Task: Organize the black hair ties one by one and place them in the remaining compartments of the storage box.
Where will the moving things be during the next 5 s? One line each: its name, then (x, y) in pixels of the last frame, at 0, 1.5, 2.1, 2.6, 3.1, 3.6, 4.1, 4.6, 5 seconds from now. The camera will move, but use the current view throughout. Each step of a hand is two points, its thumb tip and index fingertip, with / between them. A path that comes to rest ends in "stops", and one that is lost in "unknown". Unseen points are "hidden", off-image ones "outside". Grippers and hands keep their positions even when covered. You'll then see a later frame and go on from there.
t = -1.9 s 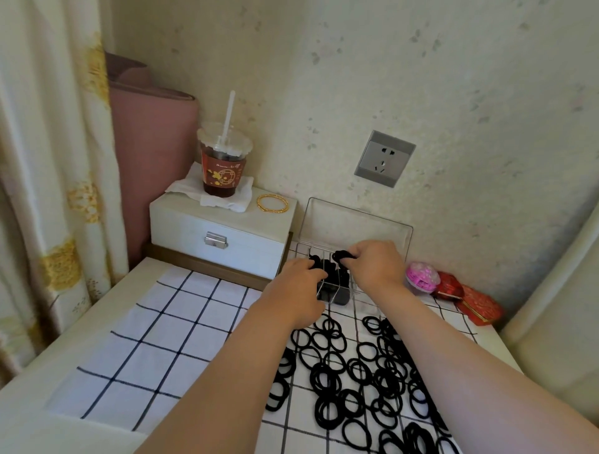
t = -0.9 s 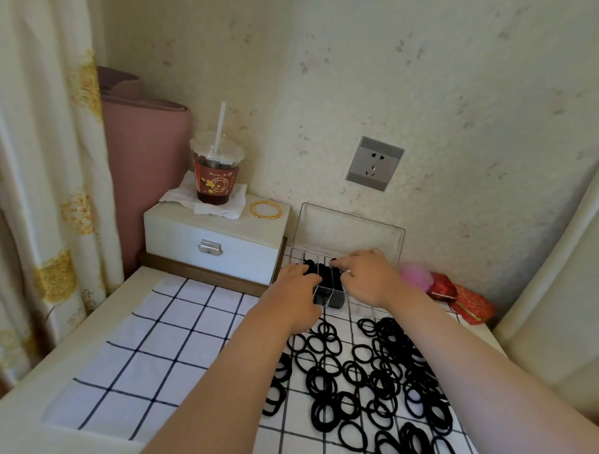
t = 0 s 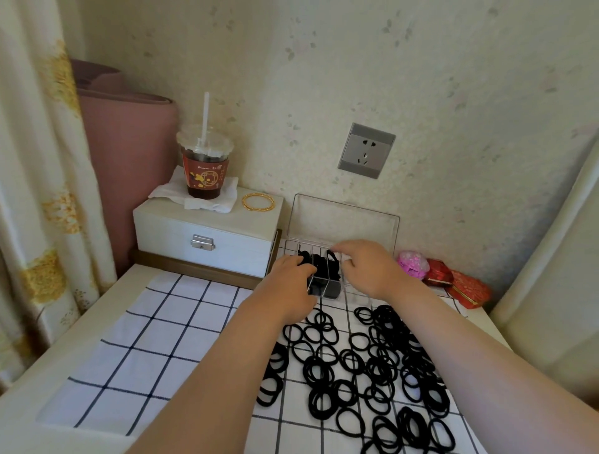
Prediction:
bunch of black hair ties: hidden hidden (385, 336) (398, 313) (380, 314) (352, 304) (351, 301) (343, 302) (364, 302)
pile of loose black hair ties: (358, 369) (386, 379) (366, 378) stops
left hand: (317, 292)/(315, 258) (379, 340)/(372, 294) (381, 340)/(376, 319) (388, 314)/(395, 296) (376, 310)/(380, 307) (355, 306)/(351, 309) (351, 299)/(332, 303) (341, 294)/(322, 298) (363, 296)/(356, 304)
right hand: (346, 260)/(334, 257) (403, 328)/(391, 307) (404, 348)/(381, 325) (391, 319)/(384, 307) (385, 323)/(377, 320) (384, 310)/(370, 305) (356, 319)/(347, 299) (365, 310)/(368, 318) (370, 297)/(372, 320)

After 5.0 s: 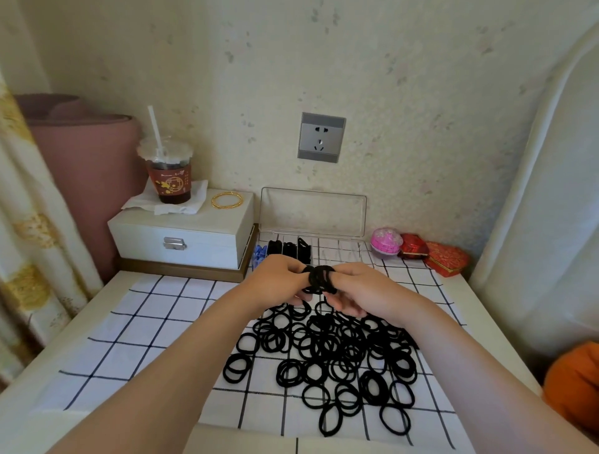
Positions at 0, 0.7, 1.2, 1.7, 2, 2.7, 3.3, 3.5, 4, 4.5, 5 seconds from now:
bunch of black hair ties: (319, 279) (320, 281) (314, 272) (317, 268) (322, 246) (319, 260) (320, 265) stops
bunch of black hair ties: hidden hidden hidden hidden hidden hidden hidden hidden (317, 321) (311, 292) (305, 290)
left hand: (320, 274)/(316, 282) (318, 280)/(327, 282) (314, 268)/(312, 266) (304, 270)/(302, 255) (291, 276)/(294, 251) (294, 276)/(295, 251) (296, 272)/(298, 242) (312, 280)/(322, 274) (317, 327)/(332, 315) (317, 290)/(303, 304) (311, 276)/(297, 294)
right hand: (323, 273)/(325, 295) (321, 283)/(318, 274) (315, 272)/(312, 270) (312, 263)/(316, 260) (317, 243)/(318, 242) (320, 259)/(323, 253) (338, 260)/(321, 252) (341, 291)/(326, 292) (353, 355)/(344, 311) (348, 322)/(335, 312) (333, 308)/(326, 301)

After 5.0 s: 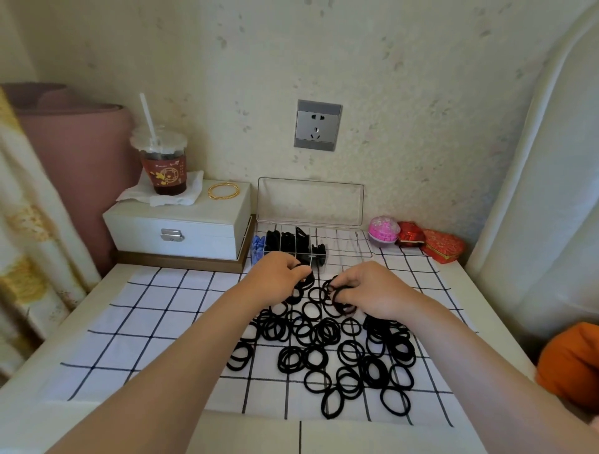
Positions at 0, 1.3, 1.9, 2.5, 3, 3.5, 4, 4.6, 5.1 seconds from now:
bunch of black hair ties: (304, 278) (324, 276) (308, 277) (304, 275) (318, 276) (319, 280) (301, 264) (325, 273) (320, 273)
left hand: (310, 264)/(296, 282) (322, 276)/(325, 282) (310, 276)/(310, 274) (303, 271)/(304, 274) (316, 277)/(319, 277) (319, 274)/(316, 275) (303, 258)/(300, 260) (327, 259)/(333, 267) (317, 274)/(327, 265)
right hand: (332, 295)/(326, 289) (321, 274)/(325, 276) (312, 276)/(316, 276) (331, 322)/(323, 324) (324, 271)/(322, 274) (323, 265)/(319, 268) (330, 264)/(333, 260) (324, 260)/(325, 264) (321, 271)/(320, 263)

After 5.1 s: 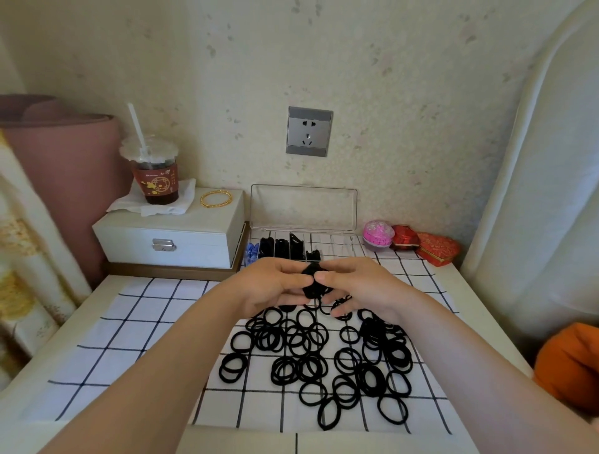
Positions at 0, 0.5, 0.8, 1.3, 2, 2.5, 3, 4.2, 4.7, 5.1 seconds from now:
bunch of black hair ties: (314, 280) (313, 274) (321, 251) (316, 240) (317, 241) (315, 251) (310, 252) stops
pile of loose black hair ties: (324, 353) (324, 353) (324, 353) (324, 353) (324, 353) (324, 353) (324, 353) (327, 337) (325, 349) (325, 349)
left hand: (312, 281)/(322, 271) (308, 266)/(306, 259) (295, 248)/(294, 241) (298, 262)/(288, 229) (297, 265)/(290, 231) (295, 265)/(290, 232) (295, 266)/(290, 233) (330, 371)/(313, 296) (321, 308)/(331, 308) (322, 352)/(330, 334)
right hand: (315, 278)/(314, 270) (305, 270)/(300, 267) (312, 247)/(312, 246) (308, 237)/(308, 239) (318, 238)/(311, 230) (310, 252)/(324, 265) (306, 255)/(299, 255) (329, 339)/(335, 300) (360, 292)/(343, 288) (342, 335)/(343, 322)

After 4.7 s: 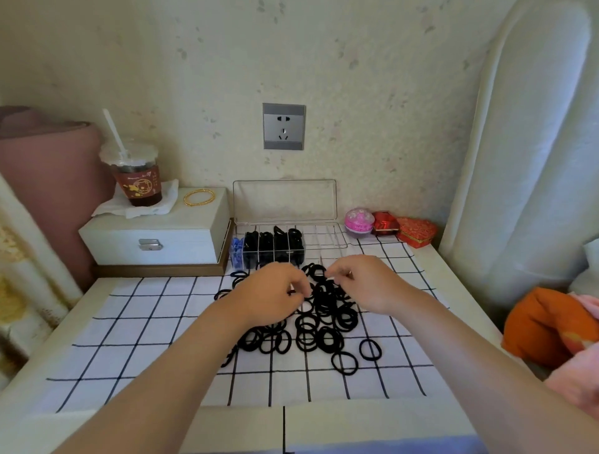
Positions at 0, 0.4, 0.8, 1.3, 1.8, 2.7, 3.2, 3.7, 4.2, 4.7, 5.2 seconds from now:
bunch of black hair ties: hidden (322, 300) (314, 288) (308, 272) (316, 277) (304, 286) (307, 276) (313, 279) (306, 284) (306, 279) (311, 278)
left hand: (303, 292)/(313, 291) (307, 333)/(314, 316) (305, 296)/(303, 302) (306, 276)/(305, 279) (316, 277)/(321, 274) (301, 279)/(313, 274) (319, 274)/(316, 266) (312, 285)/(317, 274) (303, 284)/(305, 270) (303, 281)/(305, 267) (311, 280)/(317, 273)
right hand: (340, 275)/(324, 273) (324, 316)/(326, 305) (323, 289)/(329, 295) (311, 270)/(307, 276) (314, 278)/(312, 280) (349, 309)/(357, 308) (314, 272)/(309, 272) (315, 280)/(317, 276) (322, 331)/(315, 325) (317, 277)/(315, 280) (313, 272)/(313, 275)

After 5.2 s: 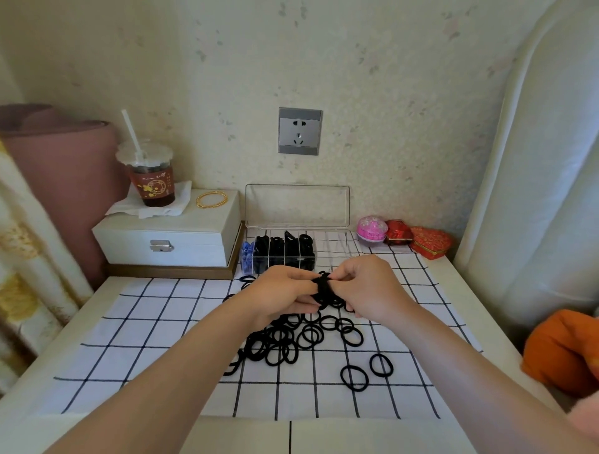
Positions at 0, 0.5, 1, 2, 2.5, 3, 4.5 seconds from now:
bunch of black hair ties: (324, 289) (323, 286) (308, 274) (321, 248) (322, 254) stops
pile of loose black hair ties: (294, 337) (294, 337) (294, 337) (294, 337) (294, 337) (294, 337) (312, 311)
left hand: (322, 290)/(329, 283) (317, 287)/(331, 274) (307, 275)/(308, 261) (312, 255)/(313, 231) (317, 259)/(319, 236) (314, 264)/(315, 233) (333, 343)/(323, 282)
right hand: (325, 281)/(325, 284) (322, 279)/(325, 262) (302, 267)/(302, 269) (319, 241)/(319, 238) (334, 235)/(322, 230) (324, 256)/(323, 271) (328, 321)/(338, 289)

